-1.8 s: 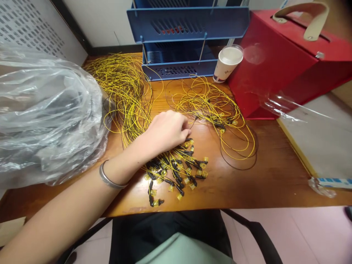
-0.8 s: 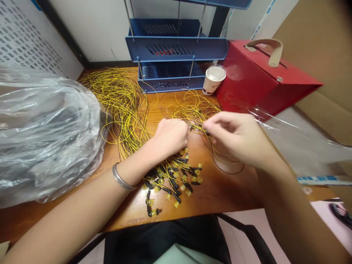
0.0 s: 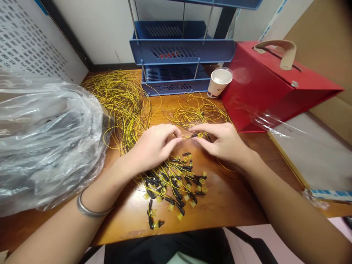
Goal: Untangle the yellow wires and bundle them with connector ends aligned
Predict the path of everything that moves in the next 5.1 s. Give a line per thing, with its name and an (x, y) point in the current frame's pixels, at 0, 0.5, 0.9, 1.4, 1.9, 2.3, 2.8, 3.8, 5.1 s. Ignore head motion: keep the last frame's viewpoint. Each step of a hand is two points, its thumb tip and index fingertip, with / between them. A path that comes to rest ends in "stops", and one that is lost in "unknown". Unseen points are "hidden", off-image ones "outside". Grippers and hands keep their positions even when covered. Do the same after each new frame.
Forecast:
yellow wire with black connector: (193, 136) (191, 140) (192, 139) (192, 142) (194, 141) (194, 140) (194, 141) (198, 137) (164, 132)
left hand: (180, 139)/(179, 141) (183, 143)/(181, 143) (184, 145)/(188, 135) (184, 145)/(189, 138) (185, 143)/(188, 136) (186, 144)/(190, 136) (185, 145)/(190, 137) (193, 130)/(194, 143) (105, 4)/(132, 31)
right hand: (197, 137)/(189, 131) (193, 142)/(188, 138) (195, 143)/(194, 140) (196, 146)/(194, 144) (195, 142)/(195, 142) (194, 143)/(194, 143) (195, 143)/(193, 143) (196, 143)/(199, 139) outside

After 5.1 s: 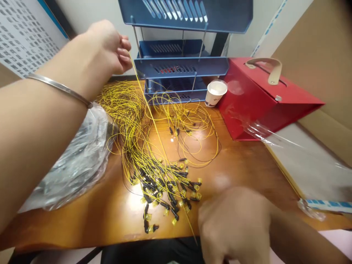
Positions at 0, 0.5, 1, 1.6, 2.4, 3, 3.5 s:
yellow wire with black connector: (161, 141) (144, 132) (158, 153) (180, 192) hidden hidden hidden
yellow wire with black connector: hidden hidden hidden (173, 123) (179, 145) (178, 146) (179, 148)
right hand: outside outside/(212, 259) (194, 203)/(187, 211) (185, 206)/(187, 201) (184, 148)/(179, 146) (184, 149)/(179, 147) (177, 157)/(178, 148)

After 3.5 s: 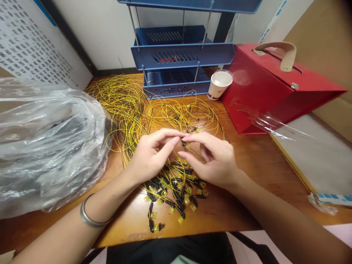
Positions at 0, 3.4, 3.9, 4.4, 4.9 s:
yellow wire with black connector: (184, 143) (209, 174) (187, 152) (163, 142) (151, 136)
left hand: (180, 141)/(187, 137) (110, 87)/(112, 96) (156, 70)/(152, 69) unknown

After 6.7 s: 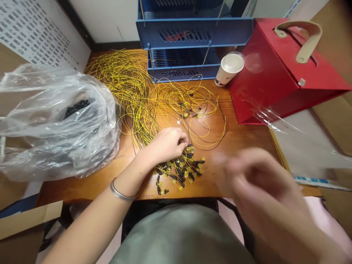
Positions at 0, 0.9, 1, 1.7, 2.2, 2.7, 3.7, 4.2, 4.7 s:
yellow wire with black connector: (209, 143) (196, 141) (194, 142) (198, 142) (203, 138) (200, 137) (193, 126) (191, 128) (191, 129)
left hand: (185, 144)/(187, 147) (183, 151)/(186, 148) (183, 151)/(187, 148) (186, 146)/(186, 147) (183, 156)/(184, 159) (185, 124)/(181, 129) (187, 130)/(183, 126) (186, 128)/(187, 127) (186, 130)/(187, 129)
right hand: (216, 166)/(208, 161) (193, 144)/(195, 151) (191, 146)/(192, 153) (198, 149)/(199, 151) (207, 140)/(207, 141) (205, 138)/(204, 142) (198, 126)/(197, 128) (192, 131)/(194, 126) (197, 130)/(193, 133)

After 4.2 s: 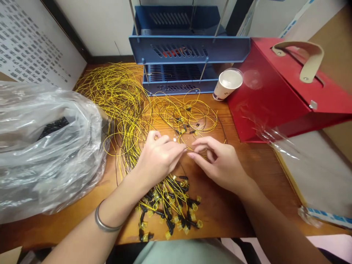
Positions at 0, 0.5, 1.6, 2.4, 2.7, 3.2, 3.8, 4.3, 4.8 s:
yellow wire with black connector: (189, 149) (188, 150) (201, 132) (193, 147) (188, 150) (205, 130) (190, 149) (195, 147) (192, 154)
left hand: (183, 149)/(184, 148) (183, 153)/(184, 150) (175, 141)/(171, 142) (187, 152)/(179, 153) (187, 153)/(180, 155) (178, 144)/(178, 142) (183, 154)/(189, 151) (172, 141)/(176, 135) (174, 143)/(177, 140)
right hand: (190, 154)/(192, 147) (196, 151)/(191, 154) (228, 129)/(225, 122) (201, 148)/(197, 134) (191, 156)/(189, 150) (235, 124)/(237, 118) (193, 156)/(189, 151) (213, 148)/(230, 168) (209, 152)/(215, 143)

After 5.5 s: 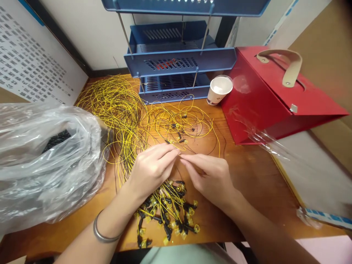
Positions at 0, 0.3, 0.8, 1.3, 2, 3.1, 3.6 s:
yellow wire with black connector: (180, 155) (178, 161) (180, 166) (184, 159) (186, 163) (199, 156) (199, 154)
left hand: (175, 157)/(179, 154) (170, 152)/(174, 148) (159, 142)/(162, 137) (169, 153)/(176, 147) (180, 154)/(176, 133) (179, 153)/(178, 143) (186, 160)/(187, 156)
right hand: (186, 161)/(180, 160) (186, 169)/(184, 171) (210, 193)/(207, 199) (188, 160)/(185, 157) (186, 169)/(187, 178) (213, 150)/(207, 158) (214, 140)/(207, 146)

